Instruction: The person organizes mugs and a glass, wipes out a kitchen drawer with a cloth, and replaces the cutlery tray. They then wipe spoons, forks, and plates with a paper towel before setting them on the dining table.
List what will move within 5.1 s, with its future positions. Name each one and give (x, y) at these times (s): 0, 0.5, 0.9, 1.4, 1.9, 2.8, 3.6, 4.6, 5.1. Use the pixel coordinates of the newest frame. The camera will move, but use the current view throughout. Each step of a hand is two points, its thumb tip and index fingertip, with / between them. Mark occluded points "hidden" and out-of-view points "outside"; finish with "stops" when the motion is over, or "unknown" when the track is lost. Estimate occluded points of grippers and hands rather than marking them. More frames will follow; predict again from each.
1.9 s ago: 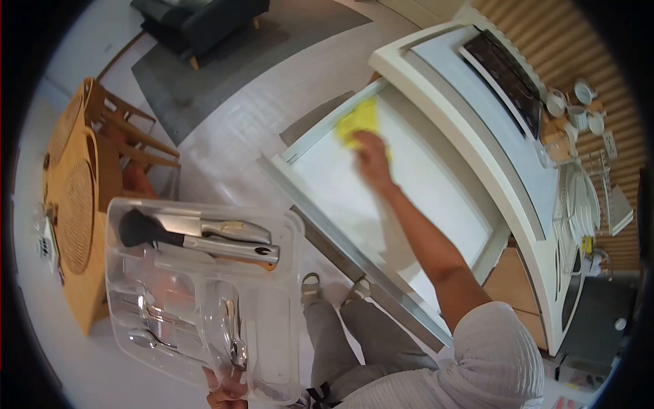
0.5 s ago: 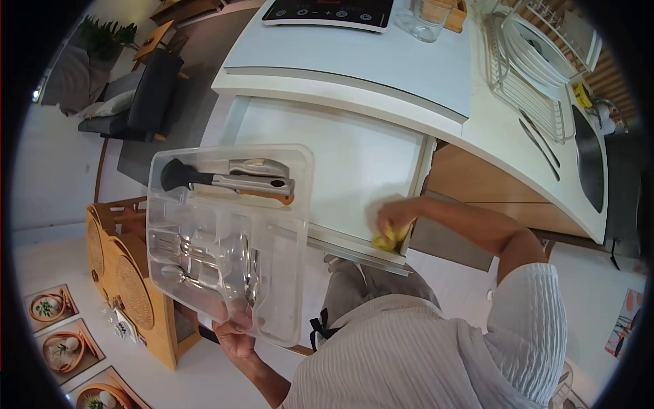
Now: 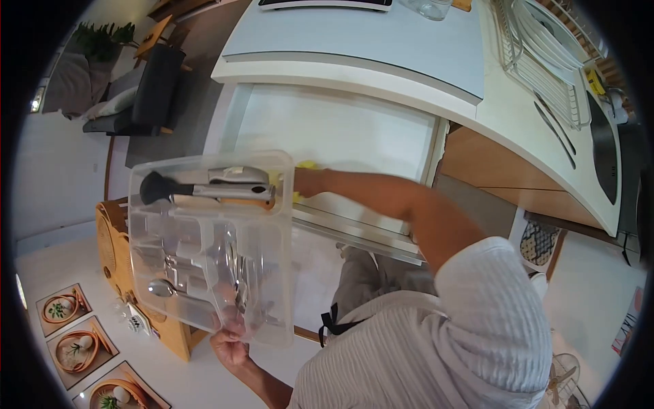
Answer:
yellow cloth: (300, 176) (402, 220) (453, 236) (382, 214) (400, 247) (360, 214) (371, 183) (255, 122) (310, 123)
clear plastic cutlery tray: (213, 243) (241, 211) (255, 196) (260, 191) (274, 185) (297, 152) (295, 141) (299, 142) (301, 146)
black serving spoon with steel handle: (202, 190) (246, 151) (265, 137) (274, 137) (292, 129) (304, 105) (299, 97) (306, 99) (308, 103)
bunch of steel teaspoons: (240, 281) (262, 248) (269, 233) (275, 228) (294, 216) (326, 170) (325, 156) (322, 167) (326, 157)
left hand: (232, 337)/(219, 305) (240, 306)/(232, 269) (238, 291)/(236, 253) (243, 285)/(237, 248) (254, 266)/(251, 234) (298, 209)/(295, 196) (327, 205)/(302, 183) (223, 127)/(229, 127) (227, 129)/(232, 128)
right hand: (298, 193)/(282, 197) (413, 233)/(409, 230) (457, 230)/(442, 223) (384, 219)/(370, 227) (395, 253)/(390, 249) (356, 172)/(355, 176) (355, 151)/(360, 150) (270, 130)/(269, 132) (342, 120)/(335, 118)

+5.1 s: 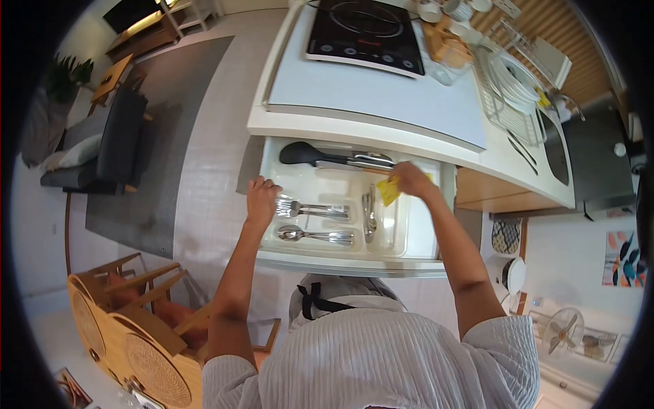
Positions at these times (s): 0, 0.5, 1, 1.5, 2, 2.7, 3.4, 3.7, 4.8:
yellow cloth: (392, 188) (420, 233) (414, 193) (410, 236) (434, 262) (428, 244) stops
clear plastic cutlery tray: (335, 202) (335, 202) (335, 202) (335, 202) (335, 202) (335, 202) (344, 193) (351, 197) (337, 198)
black serving spoon with steel handle: (335, 158) (335, 158) (335, 158) (335, 158) (335, 158) (335, 158) (338, 153) (332, 158) (306, 161)
bunch of steel teaspoons: (369, 213) (369, 213) (369, 213) (369, 213) (369, 213) (369, 213) (382, 203) (393, 191) (379, 178)
left hand: (276, 190)/(279, 189) (349, 207)/(354, 198) (389, 258)/(388, 252) (389, 256)/(387, 252) (390, 256)/(386, 254) (378, 215)/(382, 211) (276, 202)/(268, 194) (294, 223)/(290, 225) (306, 238)/(298, 239)
right hand: (399, 180)/(391, 178) (422, 246)/(410, 244) (399, 201)/(398, 200) (394, 249)/(395, 249) (432, 261)/(422, 252) (425, 247)/(430, 227) (420, 204)/(422, 189) (427, 183)/(424, 174) (427, 174)/(432, 164)

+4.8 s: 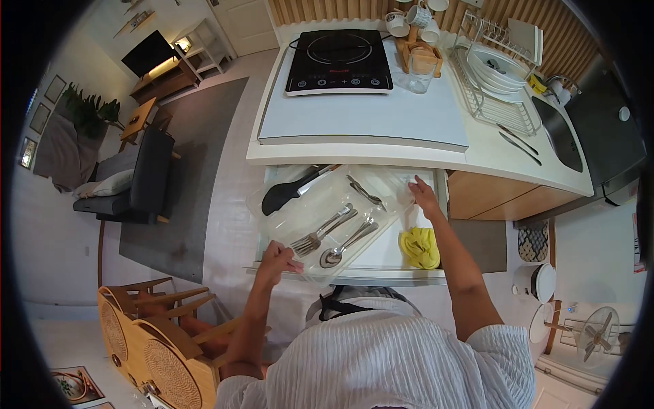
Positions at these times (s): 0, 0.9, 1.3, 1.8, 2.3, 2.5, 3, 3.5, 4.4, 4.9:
clear plastic cutlery tray: (329, 215) (358, 207) (349, 209) (333, 209) (323, 213) stops
black serving spoon with steel handle: (299, 184) (380, 175) (382, 182) (365, 192) (358, 203) stops
bunch of steel teaspoons: (366, 192) (371, 226) (353, 224) (323, 225) (310, 229) (310, 227) (311, 227) (303, 227) (293, 228) (297, 228)
left hand: (291, 247)/(286, 248) (297, 182)/(294, 165) (329, 238)/(308, 225) (287, 228)/(282, 211) (273, 223)/(270, 209) (275, 218)/(272, 204) (276, 216)/(273, 213) (296, 223)/(296, 221) (281, 220)/(286, 216) (285, 224)/(287, 226)
right hand: (411, 182)/(419, 173) (394, 247)/(393, 254) (365, 250)/(364, 258) (388, 233)/(390, 226) (368, 258)/(374, 255) (367, 257)/(374, 255) (367, 258)/(377, 256) (315, 223)/(315, 223) (307, 227)/(307, 227) (309, 227)/(310, 224)

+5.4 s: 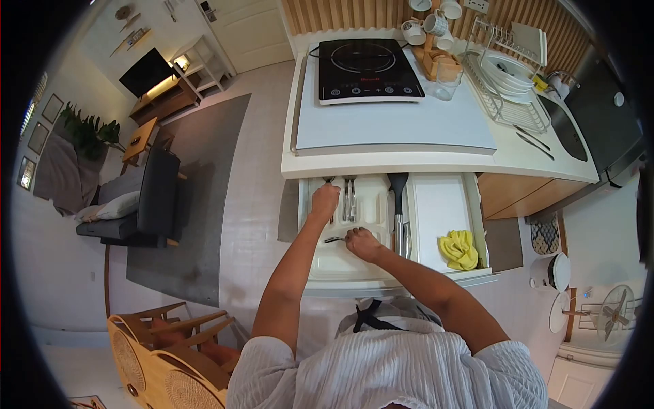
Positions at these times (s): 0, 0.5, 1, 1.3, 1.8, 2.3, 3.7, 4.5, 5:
pair of steel table knives: (533, 141) (533, 141) (533, 141) (533, 141) (533, 141) (528, 136) (531, 139) (414, 234) (389, 244)
small white stick: hidden hidden (364, 207) (437, 215) (505, 222) hidden hidden hidden hidden
left hand: (339, 190)/(338, 190) (338, 190)/(335, 191) (357, 208)/(358, 213) (428, 215)/(430, 217) (510, 221)/(507, 219) (494, 227)/(490, 225) (484, 251)/(481, 247) (417, 240)/(416, 231) (383, 237)/(387, 239)
right hand: (352, 242)/(354, 240) (349, 244)/(345, 238) (389, 207)/(382, 202) (446, 205)/(441, 201) (546, 157)/(546, 154) (534, 143)/(533, 135) (541, 144)/(535, 136) (415, 241)/(410, 225) (389, 257)/(391, 234)

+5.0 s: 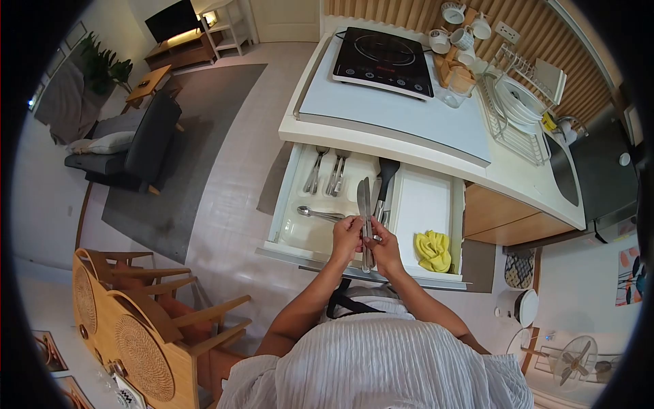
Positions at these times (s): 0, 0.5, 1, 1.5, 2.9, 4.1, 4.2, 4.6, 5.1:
black serving spoon with steel handle: (383, 192) (383, 192) (383, 192) (383, 192) (402, 199) (430, 226) (439, 234) (447, 241) (408, 211)
pair of steel table knives: (366, 223) (376, 221) (375, 211) (375, 215) (374, 206) stops
small black utensil: hidden hidden hidden hidden hidden (387, 165) (385, 163) (377, 171) (389, 213)
left hand: (361, 215)/(365, 218) (359, 219)/(363, 218) (357, 225)/(359, 220) (367, 246)/(367, 243) (370, 225)/(369, 222) (390, 167)/(383, 154) (393, 165)/(385, 154) (380, 169)/(378, 178) (380, 220)/(395, 213)
right hand: (363, 237)/(370, 215) (373, 232)/(377, 217) (374, 218)/(376, 206) (374, 218)/(374, 213) (400, 195)/(404, 187) (437, 235)/(434, 225) (446, 245)/(442, 236) (456, 251)/(451, 243) (406, 224)/(412, 211)

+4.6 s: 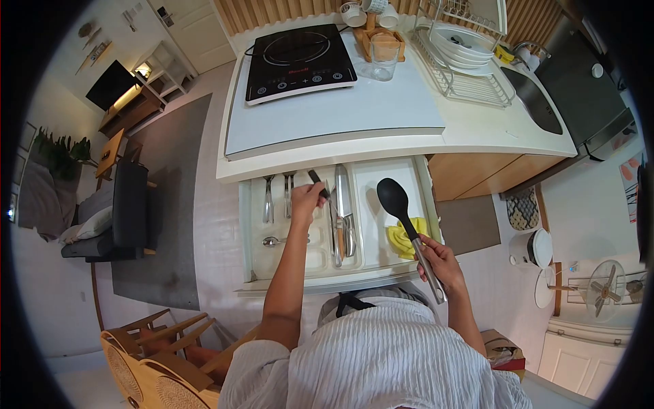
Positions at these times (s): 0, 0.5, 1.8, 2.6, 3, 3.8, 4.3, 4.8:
black serving spoon with steel handle: (412, 235) (362, 216) (352, 202) stops
small black utensil: (319, 184) (340, 227) hidden hidden hidden hidden hidden hidden
bunch of steel spoons and forks: (458, 41) (458, 41) (458, 41) (448, 46) (443, 46) (450, 45) (459, 41) (491, 37)
left hand: (321, 181)/(323, 190) (333, 236)/(344, 225) (374, 219)/(379, 205) (441, 217)/(437, 206) (459, 202)/(454, 193) (460, 211)/(455, 197) (461, 217)/(455, 206) (473, 209)/(471, 199)
right hand: (423, 245)/(418, 234) (364, 230)/(368, 213) (440, 153)/(435, 149) (459, 45)/(451, 39) (452, 44)/(451, 42) (452, 42)/(451, 41) (454, 43)/(452, 36) (493, 32)/(489, 34)

